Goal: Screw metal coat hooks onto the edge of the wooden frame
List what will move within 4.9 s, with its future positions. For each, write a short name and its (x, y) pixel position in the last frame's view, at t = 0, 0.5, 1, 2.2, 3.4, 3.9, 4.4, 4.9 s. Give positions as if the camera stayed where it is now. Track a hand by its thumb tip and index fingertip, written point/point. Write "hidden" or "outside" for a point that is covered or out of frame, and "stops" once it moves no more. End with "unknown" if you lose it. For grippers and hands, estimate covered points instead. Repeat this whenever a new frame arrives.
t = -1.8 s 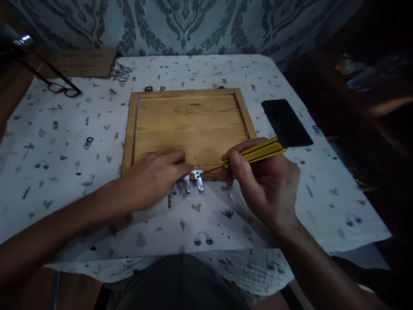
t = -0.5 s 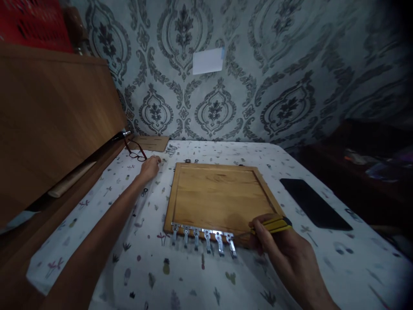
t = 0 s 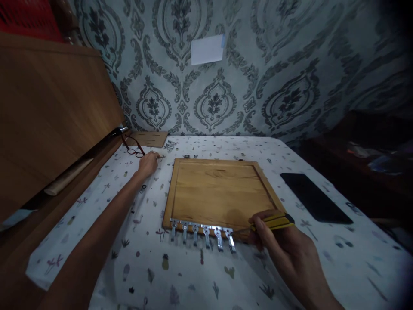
yellow and black screwdriver: (268, 224) (268, 224) (270, 225) (285, 231) stops
left hand: (161, 161)/(159, 156) (161, 158)/(158, 154) (163, 155)/(160, 154) (230, 233)/(229, 240) (232, 235)/(228, 238) (235, 236)/(227, 237) (234, 235)/(227, 238) (232, 234)/(225, 235)
right hand: (253, 220)/(255, 231) (253, 217)/(253, 228) (256, 219)/(256, 230) (264, 226)/(263, 233) (264, 226)/(265, 241) (262, 228)/(264, 234) stops

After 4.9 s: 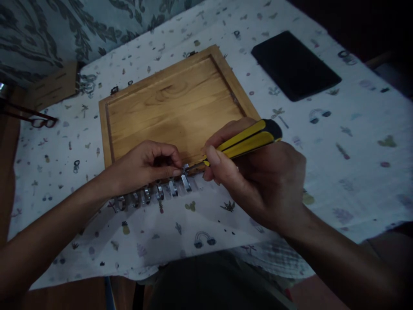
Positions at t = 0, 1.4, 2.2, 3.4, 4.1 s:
yellow and black screwdriver: (236, 146) (230, 148) (227, 147) (232, 148) (234, 149)
left hand: (184, 172)/(179, 174) (98, 125)/(93, 121) (92, 116)/(84, 111) (118, 131)/(119, 135) (181, 164)/(178, 170)
right hand: (206, 152)/(209, 162) (207, 148)/(209, 171) (206, 149)/(211, 173) (208, 149)/(207, 164) (208, 149)/(209, 177)

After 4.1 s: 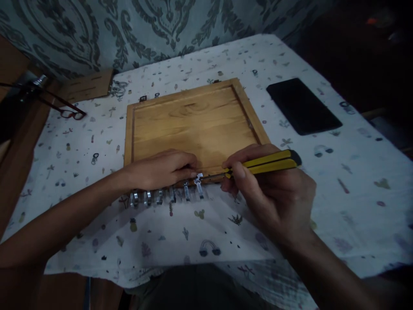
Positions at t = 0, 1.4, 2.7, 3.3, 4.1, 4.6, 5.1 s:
yellow and black screwdriver: (256, 166) (255, 166) (256, 165) (253, 165) (260, 174) (257, 174) (244, 163)
small metal screw: (198, 177) (200, 178) (196, 180) (195, 180) (195, 179) (195, 180) (191, 181)
left hand: (196, 172)/(192, 178) (200, 174)/(193, 177) (201, 197)/(192, 177) stops
right hand: (232, 163)/(228, 187) (230, 165)/(229, 179) (231, 163)/(227, 178) (229, 161)/(226, 172) (228, 174)/(227, 174) (224, 175)/(225, 174) (225, 168)/(224, 155)

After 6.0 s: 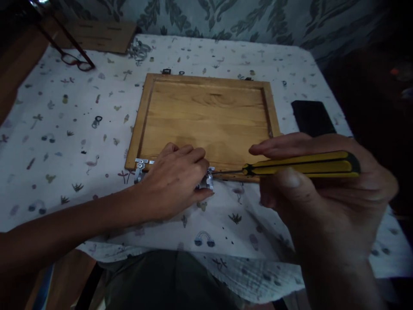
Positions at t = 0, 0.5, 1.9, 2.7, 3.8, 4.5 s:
yellow and black screwdriver: (289, 167) (276, 158) (276, 167) (309, 162) (286, 166) (289, 166)
right hand: (270, 168)/(273, 156) (265, 164)/(262, 140) (262, 174)/(288, 137) (299, 152)/(285, 151) (265, 157)/(265, 152) (286, 159)/(301, 154)

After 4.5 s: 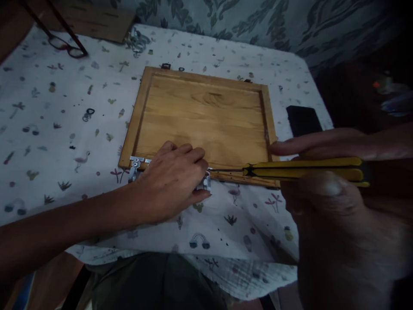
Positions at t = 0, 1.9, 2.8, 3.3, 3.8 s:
small metal screw: (208, 171) (208, 170) hidden hidden (217, 170)
right hand: (294, 163)/(306, 158) (283, 174)/(299, 162) unknown

